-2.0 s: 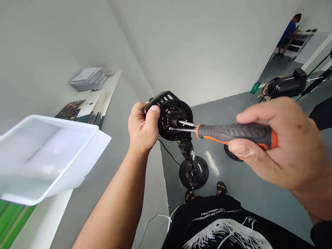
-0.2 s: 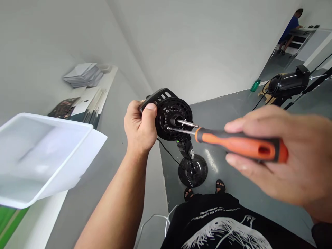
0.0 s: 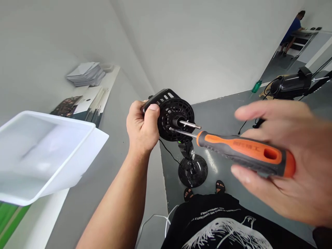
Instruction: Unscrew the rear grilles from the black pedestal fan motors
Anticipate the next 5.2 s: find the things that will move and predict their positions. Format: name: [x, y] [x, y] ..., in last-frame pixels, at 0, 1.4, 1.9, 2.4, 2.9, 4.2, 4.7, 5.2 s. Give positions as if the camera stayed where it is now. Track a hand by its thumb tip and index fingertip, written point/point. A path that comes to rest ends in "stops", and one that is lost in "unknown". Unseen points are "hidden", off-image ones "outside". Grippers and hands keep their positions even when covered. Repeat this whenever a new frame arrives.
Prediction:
orange and grey screwdriver: [236, 148] hidden [228, 136] [226, 151] [228, 125] [225, 145] [225, 145] [226, 132]

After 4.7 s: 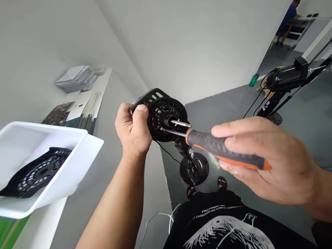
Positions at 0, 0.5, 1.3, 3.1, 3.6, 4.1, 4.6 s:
orange and grey screwdriver: [218, 147] [219, 133] [217, 134] [212, 151] [205, 149] stops
right hand: [222, 153]/[216, 147] [221, 141]/[223, 127] [217, 149]/[223, 129] [208, 155]/[210, 154] [214, 155]/[212, 161] [213, 157]/[216, 167] [215, 156]/[215, 164]

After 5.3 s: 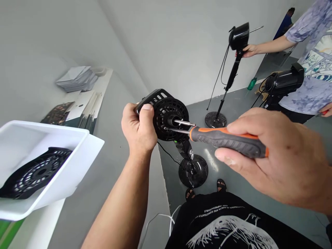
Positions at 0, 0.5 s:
orange and grey screwdriver: [218, 138] [215, 145]
right hand: [221, 143]/[226, 144] [225, 149]/[233, 153]

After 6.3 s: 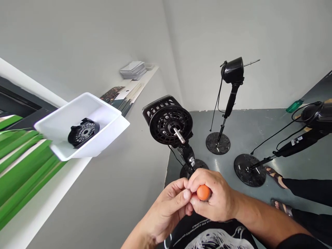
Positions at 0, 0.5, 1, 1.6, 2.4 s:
orange and grey screwdriver: [203, 193] [204, 186] [228, 168] [253, 161] hidden
small silver screw: hidden [189, 188] [184, 184] [176, 178] [172, 176]
right hand: [191, 195]/[194, 195] [190, 190]/[192, 188] [242, 159]/[239, 160] unknown

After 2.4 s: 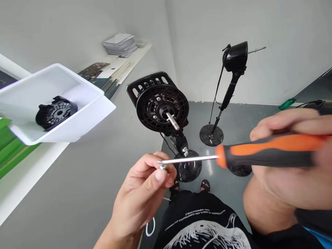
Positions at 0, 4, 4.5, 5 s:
orange and grey screwdriver: hidden [240, 155] [244, 146] [243, 142]
small silver screw: [163, 167] [182, 109] [182, 111] [180, 111]
left hand: [167, 170]/[166, 175] [158, 113]/[168, 103] [155, 110]/[161, 110] [152, 111]/[157, 112]

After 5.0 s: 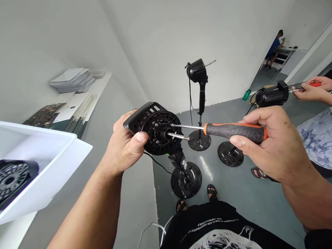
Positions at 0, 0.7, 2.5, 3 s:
orange and grey screwdriver: [224, 130] [220, 126] stops
left hand: [152, 131]/[149, 133] [153, 129]/[152, 132] [154, 126]/[155, 125] [158, 125]/[156, 127]
right hand: [232, 134]/[245, 126] [233, 122]/[242, 118] [227, 129]/[236, 128] [221, 120]/[237, 125]

